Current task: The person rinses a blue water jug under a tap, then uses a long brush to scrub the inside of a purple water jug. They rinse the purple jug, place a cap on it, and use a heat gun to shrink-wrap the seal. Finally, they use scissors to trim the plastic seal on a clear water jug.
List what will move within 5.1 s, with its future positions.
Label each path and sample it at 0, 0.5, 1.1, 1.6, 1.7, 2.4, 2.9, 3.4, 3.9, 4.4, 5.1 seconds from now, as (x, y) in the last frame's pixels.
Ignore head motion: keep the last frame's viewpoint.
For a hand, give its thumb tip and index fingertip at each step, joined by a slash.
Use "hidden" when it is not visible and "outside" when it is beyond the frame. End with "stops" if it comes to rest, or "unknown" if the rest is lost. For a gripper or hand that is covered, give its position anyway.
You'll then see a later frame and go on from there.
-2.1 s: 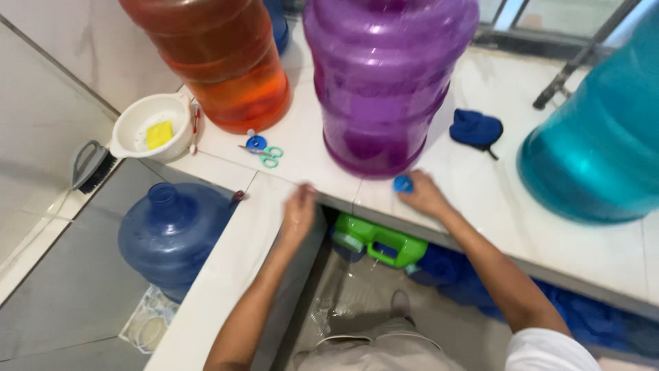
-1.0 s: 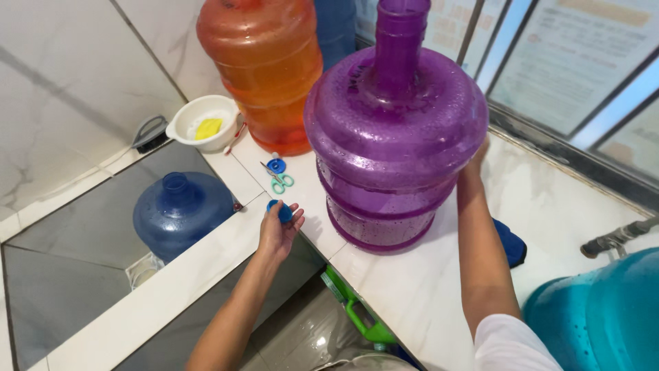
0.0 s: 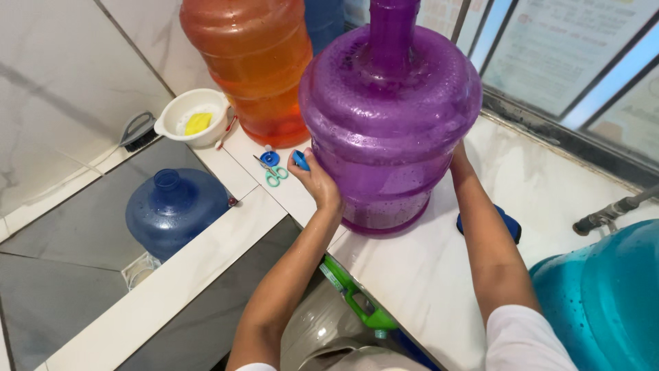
blue jug cap: (301, 160) (298, 164) (318, 221) (284, 211) (291, 210) (251, 220) (262, 228) (261, 233) (250, 200) (262, 121) (301, 10)
dark blue cloth: (505, 224) (464, 220) (532, 137) (341, 82) (361, 72) (386, 190) (300, 134) (339, 220) (378, 217) (449, 174) (476, 194)
left hand: (304, 154)/(296, 152) (305, 158)/(298, 157) (315, 216)/(320, 209) (280, 206)/(288, 196) (288, 205)/(296, 196) (247, 214)/(257, 206) (257, 221)/(267, 212) (259, 226)/(268, 220) (248, 191)/(252, 179) (263, 113)/(247, 94) (312, 9)/outside
right hand: (433, 104)/(432, 100) (461, 221)/(478, 209) (547, 126)/(532, 108) (338, 94)/(349, 66) (322, 67)/(336, 43) (403, 189)/(430, 164) (326, 142)/(326, 115) (371, 223)/(357, 209) (389, 213)/(412, 197) (433, 149)/(425, 142) (430, 120)/(429, 110)

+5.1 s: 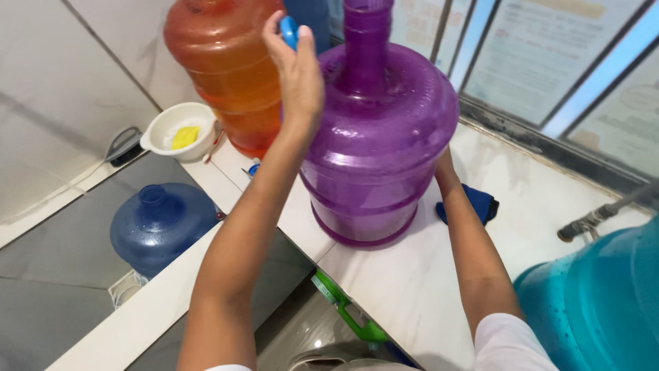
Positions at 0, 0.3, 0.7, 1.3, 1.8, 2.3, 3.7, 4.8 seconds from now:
blue jug cap: (289, 31) (299, 30) (297, 32) (296, 30) (300, 29) (298, 28) (301, 39) (299, 35)
left hand: (300, 31)/(279, 12) (308, 30)/(287, 11) (306, 31)/(286, 14) (296, 28)/(290, 13) (294, 25)/(290, 11) (292, 24)/(287, 9) (284, 31)/(287, 16) (284, 30)/(288, 15)
right hand: (418, 132)/(418, 122) (417, 139)/(419, 126) (419, 145)/(421, 134) (416, 128)/(415, 119) (414, 118)/(414, 107) (410, 113)/(411, 99) (419, 139)/(423, 130) (411, 122)/(416, 106)

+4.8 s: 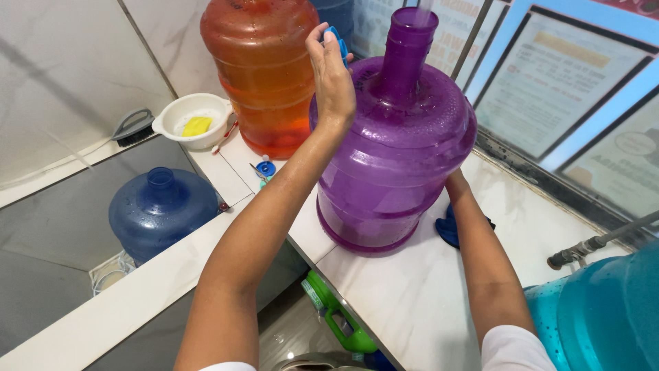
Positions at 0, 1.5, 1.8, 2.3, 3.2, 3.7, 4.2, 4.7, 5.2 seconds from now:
blue jug cap: (337, 43) (334, 48) (339, 52) (334, 30) (381, 2) (449, 27) (431, 28) (413, 28) (413, 28)
left hand: (325, 37)/(328, 24) (322, 40)/(326, 25) (327, 44)/(331, 27) (317, 8)/(339, 11) outside (455, 39)/(447, 34) (451, 50)/(445, 35) (634, 234)/outside outside
right hand: (422, 140)/(428, 126) (426, 164)/(431, 161) (430, 158)/(437, 151) (435, 155)/(439, 144) (430, 181)/(448, 168) (501, 12)/(483, 1) (451, 1)/outside outside outside

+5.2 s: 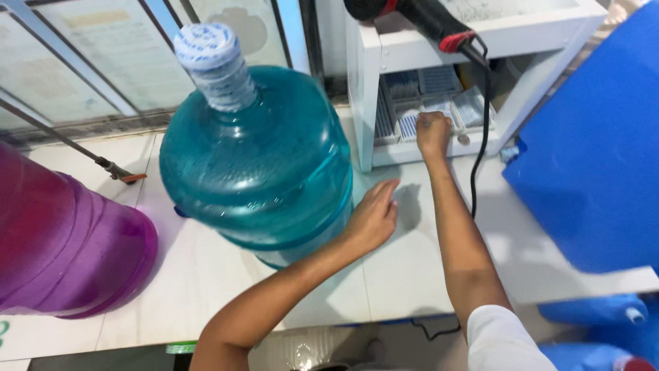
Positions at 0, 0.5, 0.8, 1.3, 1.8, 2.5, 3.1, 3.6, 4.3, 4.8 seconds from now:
printed plastic seal sleeve: hidden hidden hidden (401, 119) (402, 77) (436, 116) (49, 135) outside outside outside
red and black heat gun: (412, 14) (412, 14) (412, 14) (412, 14) outside outside (298, 98) (118, 146) (103, 138) (77, 123)
left hand: (394, 205)/(397, 180) (378, 199)/(374, 184) (375, 187)/(375, 176) (399, 126)/(412, 122) (401, 100)/(397, 97) (424, 115)/(426, 111) (15, 150)/(31, 135) outside outside outside
right hand: (418, 115)/(419, 109) (419, 73)/(426, 66) (433, 73)/(435, 70) (446, 110)/(440, 105) (414, 13)/outside (624, 169)/(617, 130) (340, 180)/(319, 153) (164, 217)/(146, 188) (159, 208)/(143, 177) (127, 172)/(120, 165)

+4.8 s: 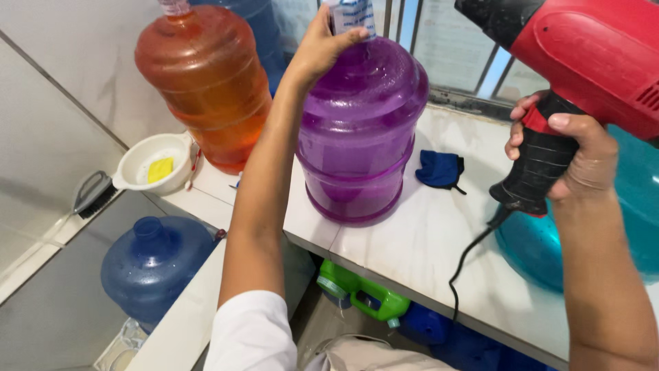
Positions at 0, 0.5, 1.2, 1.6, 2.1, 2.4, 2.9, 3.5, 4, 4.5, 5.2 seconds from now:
red and black heat gun: (577, 67) (538, 40) (543, 19) (540, 36) (524, 72) (516, 96) (510, 91) (518, 78) (524, 84) (528, 96) outside
left hand: (369, 25)/outside (374, 32)/(338, 5) (368, 51)/(359, 3) (354, 58)/(356, 14) (352, 55)/(340, 8) (351, 54)/(337, 11) (353, 50)/(341, 22) outside outside outside (516, 65)/(492, 37)
right hand: (559, 125)/(532, 116) (537, 97)/(520, 75) (536, 60)/(512, 55) (536, 75)/(509, 78) (515, 107)/(488, 109) (505, 129)/(481, 129) (490, 137)/(472, 126) (495, 127)/(471, 123) (503, 128)/(476, 128) (506, 146)/(485, 128) outside

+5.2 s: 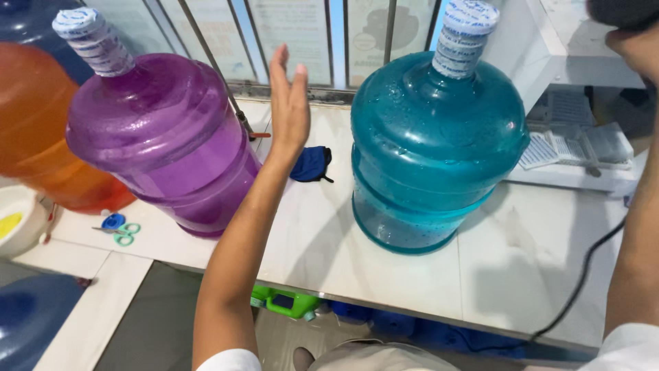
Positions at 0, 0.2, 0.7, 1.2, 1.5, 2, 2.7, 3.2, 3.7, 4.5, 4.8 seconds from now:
purple water jug: (165, 139) (165, 139) (165, 139) (161, 129) (146, 89) (160, 98) (164, 123) stops
red and black heat gun: (626, 14) (554, 20) hidden hidden hidden hidden hidden hidden hidden hidden hidden
translucent blue water jug: (33, 319) (33, 319) (33, 319) (33, 319) (33, 319) (33, 319) (23, 340) hidden hidden (207, 142) (218, 143)
green-handled scissors: (120, 233) (120, 233) (120, 233) (120, 233) (120, 233) (120, 233) (121, 235) (122, 255) (123, 253) hidden hidden
left hand: (298, 68)/(280, 44) (292, 95)/(271, 69) (234, 202)/(159, 207) (220, 196)/(143, 194) (211, 145)/(138, 142) (191, 172)/(165, 149) (1, 305)/outside unknown
right hand: (583, 49)/(586, 34) (539, 71)/(551, 51) (277, 229)/(275, 179) (217, 216)/(244, 164) (202, 164)/(226, 121) (189, 146)/(219, 111) (140, 229)/(138, 211) (132, 262)/(130, 239) (265, 144)/(262, 143) (250, 108)/(240, 101) (258, 114)/(249, 110)

